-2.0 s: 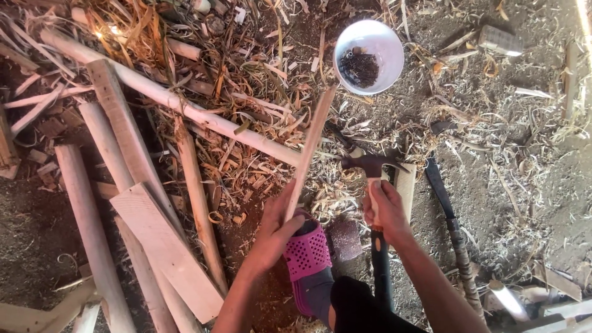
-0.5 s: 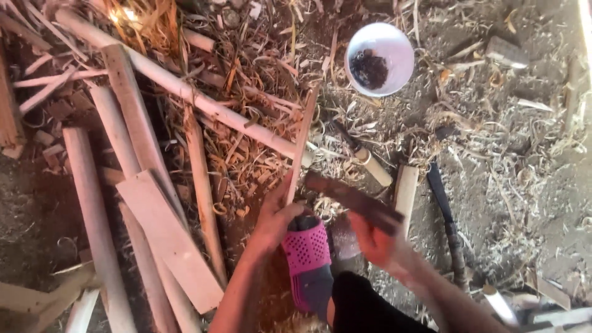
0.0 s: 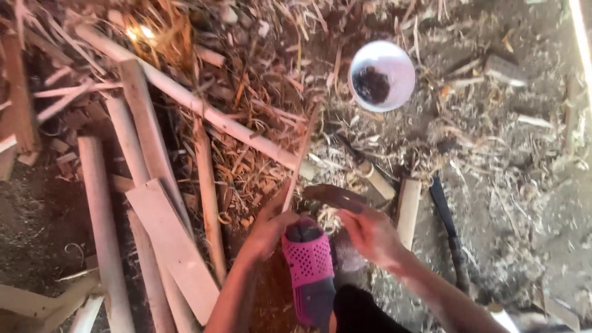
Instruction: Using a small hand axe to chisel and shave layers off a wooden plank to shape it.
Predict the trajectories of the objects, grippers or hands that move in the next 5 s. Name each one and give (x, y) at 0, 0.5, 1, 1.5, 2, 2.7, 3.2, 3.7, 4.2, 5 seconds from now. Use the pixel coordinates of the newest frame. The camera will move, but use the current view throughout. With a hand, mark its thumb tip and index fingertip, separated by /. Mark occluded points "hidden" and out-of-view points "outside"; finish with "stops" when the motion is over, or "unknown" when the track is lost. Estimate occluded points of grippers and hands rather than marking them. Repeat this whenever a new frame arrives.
short flat wooden plank: (301, 162) (303, 160) (299, 157) (288, 174) (291, 174) (299, 170) (300, 169) (255, 148) (246, 163) (244, 168)
claw hammer with black grip: (368, 233) (379, 237) (370, 242) (383, 245) (374, 238) (357, 236) (372, 240) (380, 229) (368, 217) (364, 200)
left hand: (299, 221)/(293, 181) (300, 215)/(292, 177) (302, 215)/(292, 173) (281, 208)/(289, 199) (278, 200)/(282, 194) (297, 206)/(293, 189) (297, 208)/(296, 194) (306, 169)/(290, 165) (305, 179)/(302, 182) (244, 184)/(267, 150)
right hand: (340, 220)/(339, 218) (351, 214)/(351, 223) (336, 223)/(342, 225) (358, 207)/(359, 220) (353, 202)/(351, 211) (345, 190)/(337, 205) (361, 196)/(355, 206) (375, 193)/(372, 205) (350, 184)/(351, 195) (341, 182)/(343, 177)

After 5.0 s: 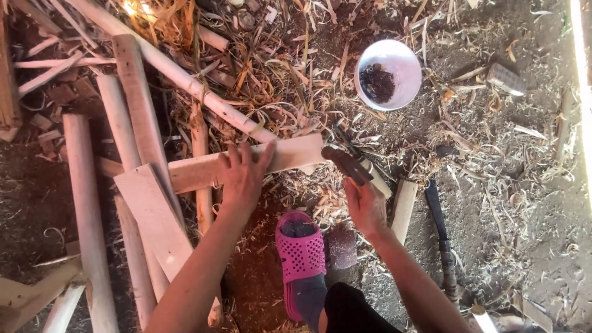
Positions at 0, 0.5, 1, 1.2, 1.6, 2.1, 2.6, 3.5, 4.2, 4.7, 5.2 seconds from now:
short flat wooden plank: (246, 163) (244, 165) (245, 160) (245, 162) (246, 162) (259, 178) (262, 180) (260, 182) (245, 172) stops
claw hammer with black grip: (366, 203) (371, 204) (379, 196) (384, 187) (382, 187) (355, 205) (335, 200) (367, 179) (367, 170) (357, 197) (359, 192)
left hand: (244, 179)/(270, 146) (250, 165)/(267, 142) (245, 168)/(270, 142) (246, 170)/(269, 142) (247, 170)/(270, 142) (255, 188)/(268, 148) (257, 192)/(266, 152) (256, 194)/(264, 156) (247, 180)/(263, 144) (250, 180)/(266, 143) (252, 179)/(265, 143)
right hand: (344, 184)/(346, 179) (343, 180)/(347, 176) (349, 190)/(349, 185) (351, 176)/(348, 170) (351, 172)/(354, 161) (363, 161)/(349, 168) (353, 151)/(339, 158) (337, 164)/(338, 162) (339, 156)/(343, 159) (343, 152)/(340, 165) (359, 144)/(350, 156)

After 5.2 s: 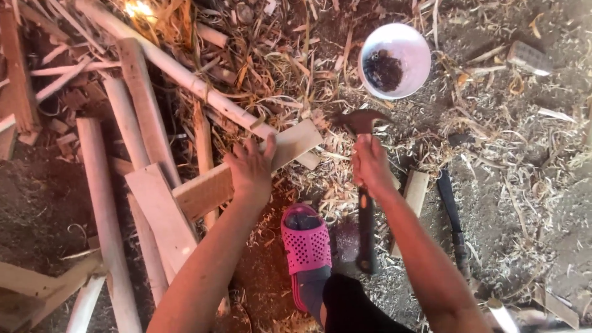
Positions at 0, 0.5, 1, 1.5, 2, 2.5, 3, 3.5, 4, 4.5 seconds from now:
short flat wooden plank: (248, 169) (245, 165) (246, 168) (247, 168) (248, 169) (248, 169) (247, 169) (253, 172) (266, 194) (268, 204)
claw hammer with black grip: (364, 185) (360, 172) (370, 176) (366, 180) (366, 177) (367, 174) (361, 181) (367, 192) (428, 178) (398, 161)
left hand: (258, 174)/(269, 138) (257, 170)/(270, 137) (255, 170)/(269, 139) (254, 172)/(268, 139) (251, 176)/(269, 140) (253, 174)/(267, 141) (253, 170)/(269, 140) (268, 187)/(266, 144) (266, 197)/(281, 177) (272, 217)/(275, 175)
right hand: (363, 136)/(355, 149) (328, 151)/(336, 154) (337, 143)/(343, 144) (351, 135)/(350, 146) (336, 142)/(342, 146) (342, 139)/(340, 144) (334, 145)/(334, 146) (354, 147)/(346, 155) (412, 165)/(390, 162) (352, 160)/(354, 156)

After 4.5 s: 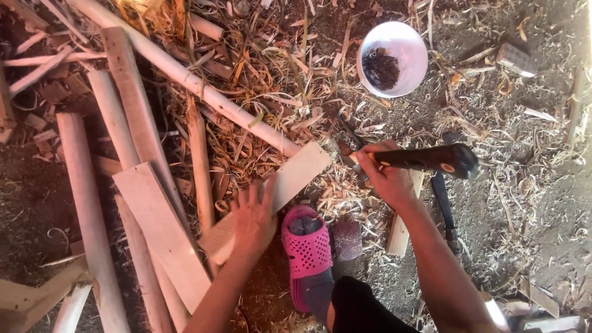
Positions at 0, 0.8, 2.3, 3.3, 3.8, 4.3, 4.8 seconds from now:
short flat wooden plank: (265, 203) (286, 216) (283, 217) (295, 211) (296, 208) (296, 205) (293, 189)
claw hammer with black grip: (400, 158) (406, 194) (380, 248) (394, 249) (409, 235) (411, 222) (411, 221)
left hand: (269, 216)/(273, 173) (280, 227)/(280, 205) (281, 207)/(280, 194) (315, 179)/(316, 184) (378, 92)/(374, 75) (289, 205)/(285, 196) (281, 190)/(284, 171)
right hand: (354, 157)/(355, 153) (358, 185)/(368, 202) (358, 237)/(357, 236) (364, 243)/(363, 239) (379, 223)/(380, 226) (379, 208)/(384, 226) (378, 206)/(383, 215)

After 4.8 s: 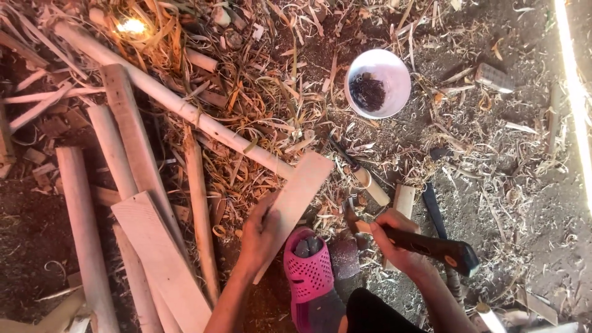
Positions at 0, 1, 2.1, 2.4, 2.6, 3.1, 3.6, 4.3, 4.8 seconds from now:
short flat wooden plank: (288, 213) (276, 207) (273, 211) (269, 224) (270, 225) (275, 193) (275, 196) stops
claw hammer with black grip: (403, 240) (401, 239) (403, 236) (402, 234) (401, 235) (408, 260) (401, 254) (330, 210) (333, 194)
left hand: (276, 214)/(279, 195) (266, 182)/(263, 174) (286, 218)/(272, 189) (267, 214)/(265, 198) (267, 214)/(268, 200) (275, 198)/(266, 176) (267, 236)/(242, 215) (277, 217)/(251, 201) (275, 218)/(251, 201)
right hand: (371, 226)/(377, 234) (366, 225)/(371, 233) (366, 219)/(369, 228) (366, 221)/(373, 231) (364, 221)/(370, 231) (374, 242)/(363, 241) (376, 238)/(371, 238) (309, 185)/(299, 181) (302, 179)/(292, 178)

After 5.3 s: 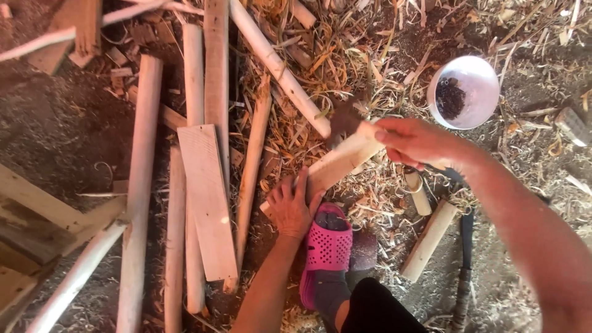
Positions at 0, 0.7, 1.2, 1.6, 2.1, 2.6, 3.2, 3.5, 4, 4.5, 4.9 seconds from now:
claw hammer with black grip: (421, 157) (429, 149) (416, 173) (406, 185) (414, 186) (408, 198) (410, 194) (405, 184) (396, 205) (408, 230) (413, 241)
right hand: (382, 137)/(370, 136) (352, 154)/(345, 154) (348, 164)/(339, 158) (354, 172)/(340, 157) (340, 172)/(339, 174) (362, 178)/(348, 167) (370, 169)/(355, 159) (375, 171)/(363, 159) (379, 181)/(368, 172) (393, 212)/(390, 216) (374, 219)/(374, 206)

